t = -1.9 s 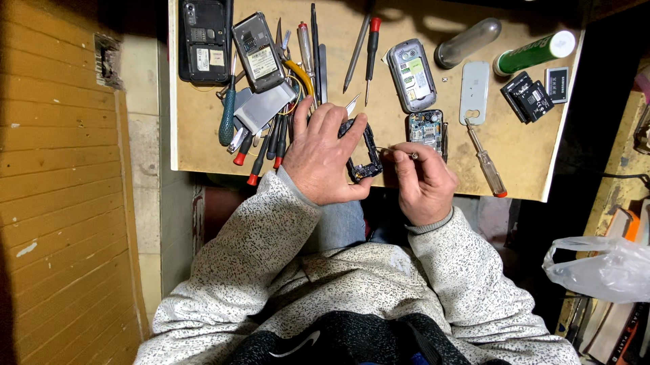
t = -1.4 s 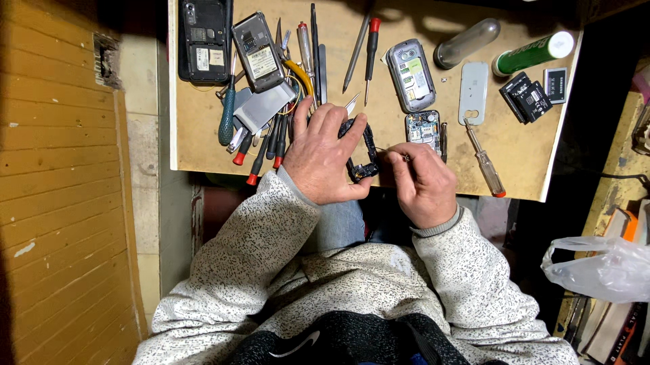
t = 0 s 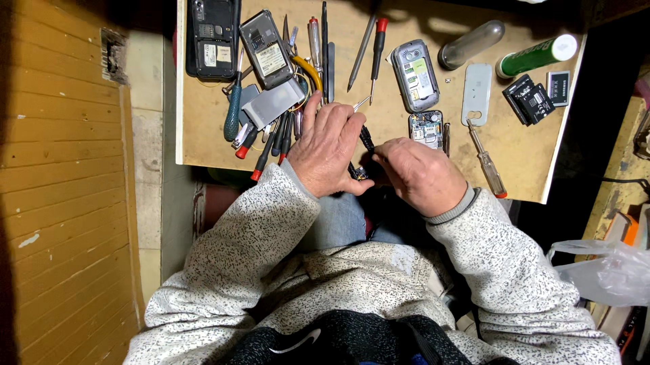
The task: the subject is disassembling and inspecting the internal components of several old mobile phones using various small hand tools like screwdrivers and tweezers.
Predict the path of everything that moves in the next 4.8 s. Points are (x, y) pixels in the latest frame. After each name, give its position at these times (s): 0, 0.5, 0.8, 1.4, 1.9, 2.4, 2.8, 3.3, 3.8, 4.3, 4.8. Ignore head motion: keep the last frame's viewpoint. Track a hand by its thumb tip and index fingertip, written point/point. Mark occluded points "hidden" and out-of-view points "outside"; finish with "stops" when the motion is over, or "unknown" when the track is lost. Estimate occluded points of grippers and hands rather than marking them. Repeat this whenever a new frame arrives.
black plastic phone midframe: (360, 151) (363, 151) (362, 151) (362, 150) (362, 150) (362, 146) (364, 141) (367, 143) (373, 146) (368, 146) (370, 135)
small silver precision screwdriver: hidden (400, 150) (396, 150) (399, 146) (401, 143) (423, 178) (424, 169) (410, 170) (411, 171) (414, 168) (418, 170)
left hand: (369, 183)/(363, 121) (365, 179)/(368, 119) (365, 180)/(368, 120) (366, 180)/(368, 119) (369, 180)/(370, 123) (375, 176)/(371, 117) (375, 175)/(375, 111) (380, 192)/(374, 108) (364, 164)/(383, 124) (364, 164)/(372, 125) (371, 157)/(368, 116)
right hand: (379, 161)/(377, 155) (394, 147)/(392, 143) (391, 147)/(388, 144) (385, 154)/(384, 151) (389, 141)/(392, 143) (411, 175)/(416, 164) (422, 172)/(418, 158) (408, 170)/(402, 162) (406, 165)/(401, 158) (413, 164)/(409, 160) (417, 166)/(413, 159)

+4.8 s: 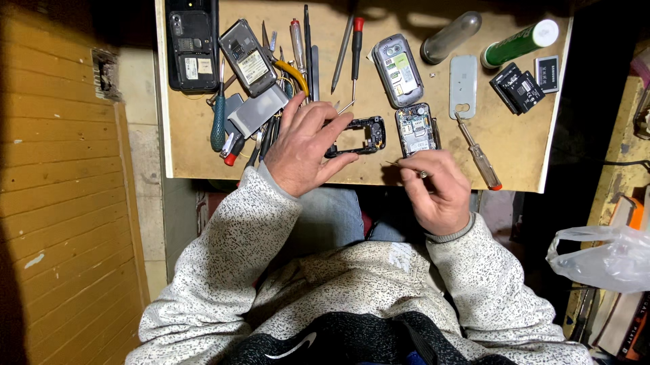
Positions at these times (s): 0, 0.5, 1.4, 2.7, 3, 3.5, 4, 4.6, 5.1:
black plastic phone midframe: (355, 137) (350, 121) (346, 117) (344, 116) (345, 117) (349, 117) stops
small silver precision screwdriver: (405, 168) (383, 149) stops
small metal tweezers: (436, 135) (436, 135) (453, 125) (380, 143) (445, 114) (483, 94) (487, 96) (493, 108) (460, 144)
left hand: (359, 158)/(352, 117) (360, 140)/(344, 102) (358, 132)/(334, 96) (356, 134)/(333, 99) (361, 136)/(338, 98) (360, 136)/(341, 99) stops
right hand: (402, 166)/(397, 158) (377, 178)/(370, 151) (450, 135)/(458, 129) (382, 143)/(383, 138) (440, 123)/(440, 113) (488, 96)/(487, 92) (488, 99)/(489, 94) (495, 114)/(495, 105) (451, 154)/(457, 142)

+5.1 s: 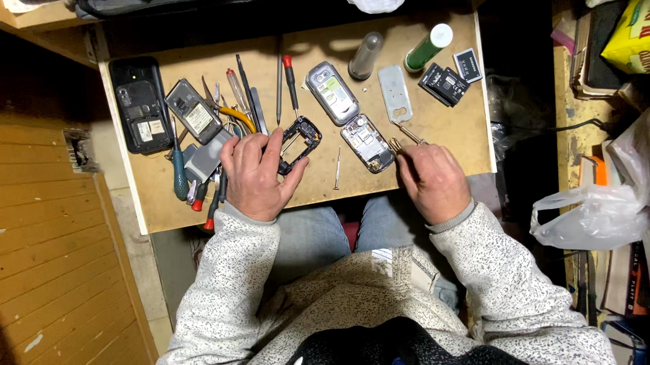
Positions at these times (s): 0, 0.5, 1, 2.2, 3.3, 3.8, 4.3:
black plastic phone midframe: (297, 144) (295, 147) (302, 159) (309, 168) stops
small silver precision screwdriver: (337, 168) (338, 164) (359, 159) (355, 172) (351, 176) (351, 174) (356, 169)
left hand: (312, 159)/(286, 131) (309, 160)/(282, 131) (314, 172)/(295, 143) (318, 182)/(303, 152) stops
right hand: (397, 157)/(399, 146) (346, 180)/(330, 170) (357, 165)/(352, 150) (348, 170)/(340, 167) (343, 174)/(335, 169) (342, 174)/(335, 169) (352, 168)/(345, 164)

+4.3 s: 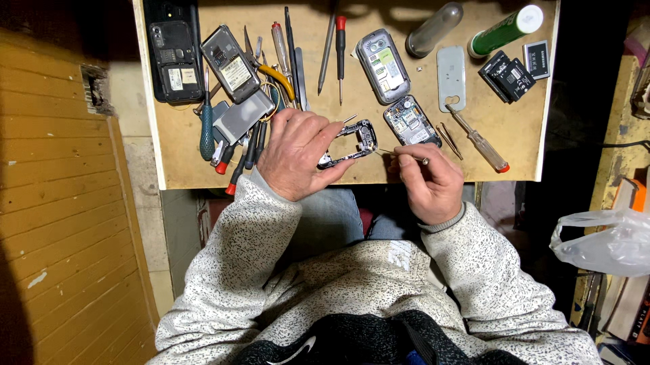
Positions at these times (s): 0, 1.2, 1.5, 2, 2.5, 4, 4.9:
black plastic phone midframe: (347, 144) (340, 127) stops
small silver precision screwdriver: (400, 155) (355, 157) (345, 158) stops
small metal tweezers: (449, 141) (449, 141) (446, 130) (403, 166) (386, 160) (466, 114) (468, 91)
left hand: (356, 161)/(344, 127) (356, 144)/(335, 108) stops
right hand: (398, 153)/(391, 148) (342, 164)/(341, 154) (430, 155)/(430, 142) (410, 167)/(411, 155) (385, 165)/(384, 155) (470, 120)/(470, 112) (475, 96)/(474, 88)

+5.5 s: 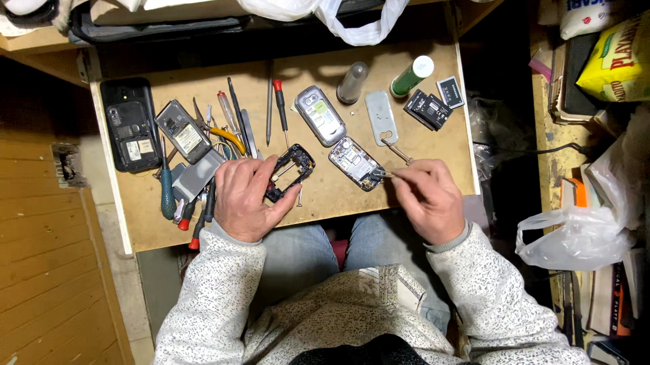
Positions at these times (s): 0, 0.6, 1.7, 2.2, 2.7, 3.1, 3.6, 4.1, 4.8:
small silver precision screwdriver: (300, 198) (300, 198) (337, 201) (324, 193) stops
left hand: (305, 185)/(282, 157) (300, 186)/(274, 160) (305, 195)/(283, 162) stops
right hand: (396, 173)/(394, 166) (373, 177)/(377, 168) (332, 205)/(320, 193) (325, 193)/(316, 185) (313, 193)/(307, 188) stops

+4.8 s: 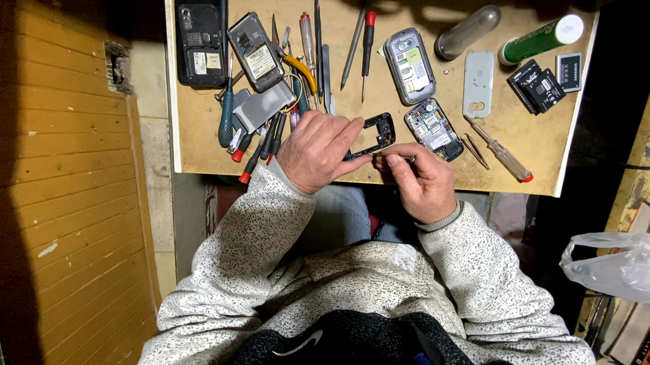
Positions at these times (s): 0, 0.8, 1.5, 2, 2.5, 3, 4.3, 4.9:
black plastic phone midframe: (367, 137) (368, 137) (371, 129) (371, 128) (369, 124) (360, 114) stops
small silver precision screwdriver: (393, 156) (392, 156) (408, 152) (393, 159) (397, 152) stops
small metal tweezers: (475, 151) (475, 151) (475, 151) (475, 151) (475, 151) (480, 150) (379, 159) (456, 137)
left hand: (376, 156)/(364, 119) (377, 158)/(367, 122) (377, 156)/(365, 115) (372, 148)/(365, 110) (369, 149)/(362, 109) (366, 144)/(356, 101) stops
right hand: (386, 153)/(380, 148) (382, 156)/(377, 153) (406, 150)/(398, 147) (389, 157)/(385, 152) (444, 164)/(443, 149) (475, 155)/(485, 150) (379, 161)/(379, 153) (440, 142)/(438, 133)

